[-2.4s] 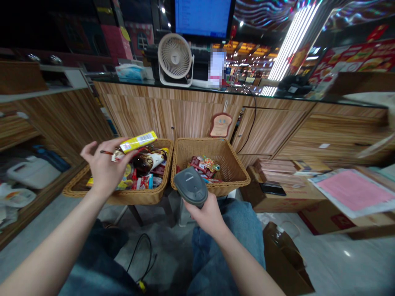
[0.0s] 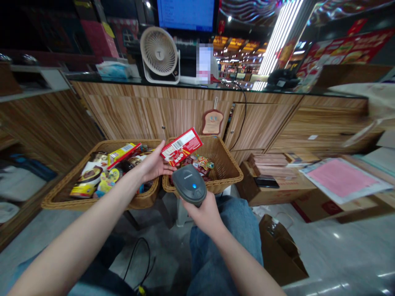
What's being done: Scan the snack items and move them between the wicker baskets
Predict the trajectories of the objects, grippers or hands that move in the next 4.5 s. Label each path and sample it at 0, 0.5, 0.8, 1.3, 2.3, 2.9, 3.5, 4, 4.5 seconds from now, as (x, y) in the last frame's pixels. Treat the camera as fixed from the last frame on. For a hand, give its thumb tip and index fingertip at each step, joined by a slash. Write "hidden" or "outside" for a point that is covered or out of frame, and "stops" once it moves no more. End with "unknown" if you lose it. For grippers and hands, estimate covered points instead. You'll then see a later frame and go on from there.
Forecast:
gray barcode scanner: (189, 185) (185, 189) (187, 185) (187, 187) (215, 177) (214, 176) (194, 182) (192, 181) (199, 180)
red snack box with blue ends: (181, 147) (163, 146) (162, 148) (110, 159) (101, 188) stops
dark red snack packet: hidden hidden hidden hidden (194, 166) (193, 170) (168, 158) (144, 153) hidden
left hand: (166, 141)/(180, 156) (151, 145)/(169, 154) (151, 145)/(169, 154) (95, 160)/(98, 152) (195, 169)/(189, 170) (199, 182)/(198, 169) (162, 169)/(166, 146) (143, 165)/(133, 140) (138, 152)/(134, 138)
right hand: (182, 200)/(185, 201) (179, 201)/(183, 203) (181, 199)/(184, 201) (181, 202)/(184, 205) (202, 184)/(203, 196) (201, 184)/(204, 199) (186, 194)/(189, 202) (184, 195)/(188, 203) (188, 192)/(193, 204)

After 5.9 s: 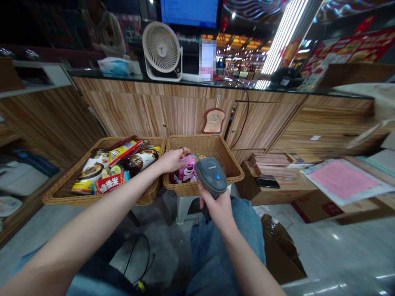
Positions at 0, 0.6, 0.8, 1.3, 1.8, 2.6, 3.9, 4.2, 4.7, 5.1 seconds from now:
gray barcode scanner: (211, 177) (204, 178) (202, 179) (201, 178) (186, 187) hidden (231, 148) (218, 150) (212, 151) (212, 150)
pink candy box: (188, 168) (161, 161) (161, 160) (159, 157) (157, 159) (147, 178) stops
yellow cartoon-shaped candy pack: (202, 162) (202, 162) (202, 162) (202, 162) (202, 162) (202, 162) (201, 153) (196, 128) (190, 127) (179, 121)
left hand: (187, 164)/(188, 154) (154, 158)/(154, 155) (160, 163)/(154, 155) (157, 162)/(158, 150) (149, 166)/(153, 158) (139, 165)/(132, 154) (200, 152)/(194, 152) (183, 133)/(191, 142) (175, 130)/(184, 137) (168, 121)/(175, 133)
right hand: (198, 185)/(202, 200) (193, 188)/(199, 204) (191, 189)/(197, 203) (190, 189)/(196, 203) (181, 201)/(185, 207) unknown

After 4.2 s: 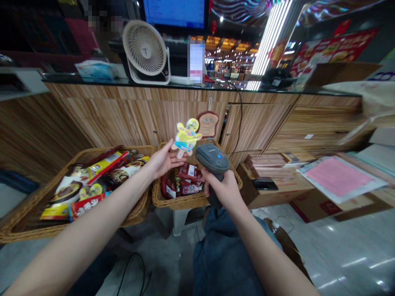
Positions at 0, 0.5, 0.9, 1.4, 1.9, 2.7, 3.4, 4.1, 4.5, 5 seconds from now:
gray barcode scanner: (212, 160) (206, 162) (205, 161) (202, 162) (206, 161) (218, 156) (190, 172) (186, 174) (195, 166) (198, 164)
yellow cartoon-shaped candy pack: (187, 136) (180, 135) (166, 130) (87, 165) (47, 218) stops
dark red snack packet: (189, 173) (189, 173) (189, 173) (189, 173) (189, 173) (179, 163) (164, 150) (124, 161) (103, 182) (101, 181)
left hand: (173, 141)/(183, 151) (164, 138)/(175, 146) (154, 130)/(164, 142) (62, 177)/(67, 167) (113, 172)/(115, 160) unknown
right hand: (200, 171)/(204, 182) (195, 171)/(202, 183) (195, 172)/(201, 183) (190, 175)/(198, 186) (193, 172)/(197, 184) (205, 167)/(208, 177) (189, 188)/(192, 187) (184, 189)/(186, 186) (188, 182)/(195, 187) (191, 179)/(197, 185)

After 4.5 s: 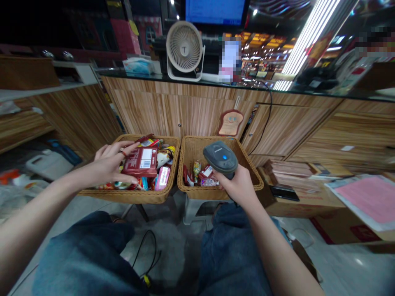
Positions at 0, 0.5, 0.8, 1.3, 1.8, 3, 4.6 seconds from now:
gray barcode scanner: (221, 158) (224, 157) (223, 157) (225, 157) (217, 162) (216, 159) (241, 155)
dark red snack packet: (188, 176) (188, 176) (189, 179) (196, 161) (196, 142) (118, 151) (119, 161)
left hand: (138, 175)/(138, 143) (193, 175)/(195, 161) (190, 186)/(188, 178) (192, 168)/(200, 150) (191, 156)/(188, 128) (128, 156)/(115, 138) unknown
right hand: (214, 171)/(219, 177) (217, 169)/(221, 175) (217, 169)/(221, 173) (218, 169)/(222, 172) (215, 175)/(216, 176) (210, 172)/(215, 177) (231, 165)/(232, 171)

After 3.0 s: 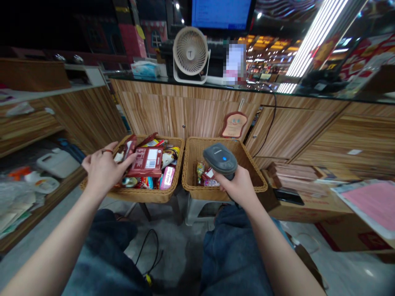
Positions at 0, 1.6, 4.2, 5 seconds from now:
gray barcode scanner: (220, 160) (245, 156) (240, 159) (233, 157)
dark red snack packet: (127, 150) (124, 161) stops
dark red snack packet: (210, 173) hidden (138, 142) (138, 142)
long bottle of colorful candies: (200, 172) (200, 172) (200, 172) (193, 164)
right hand: (215, 172)/(219, 178) (235, 166)/(236, 172) (231, 170)/(234, 175) (227, 168)/(231, 175)

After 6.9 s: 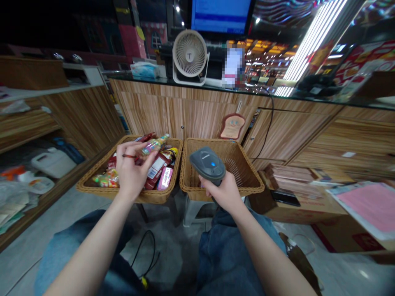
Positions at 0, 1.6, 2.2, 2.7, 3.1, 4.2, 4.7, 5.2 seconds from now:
gray barcode scanner: (207, 165) (240, 158) (224, 162) (217, 165) (219, 163) (255, 166) (253, 167) (251, 165)
long bottle of colorful candies: (154, 145) (166, 144) stops
small clear candy bottle: hidden hidden (206, 146) (200, 144) (173, 139) (193, 142) stops
red and green snack packet: (218, 177) (218, 177) (218, 177) (218, 177) (218, 177) (218, 177) (216, 164) (215, 156)
right hand: (199, 178)/(204, 185) (229, 169)/(232, 179) (218, 174)/(222, 180) (213, 178)/(216, 180) (214, 175)/(219, 181) (244, 173)/(244, 180) (244, 175)/(242, 180) (240, 173)/(241, 178)

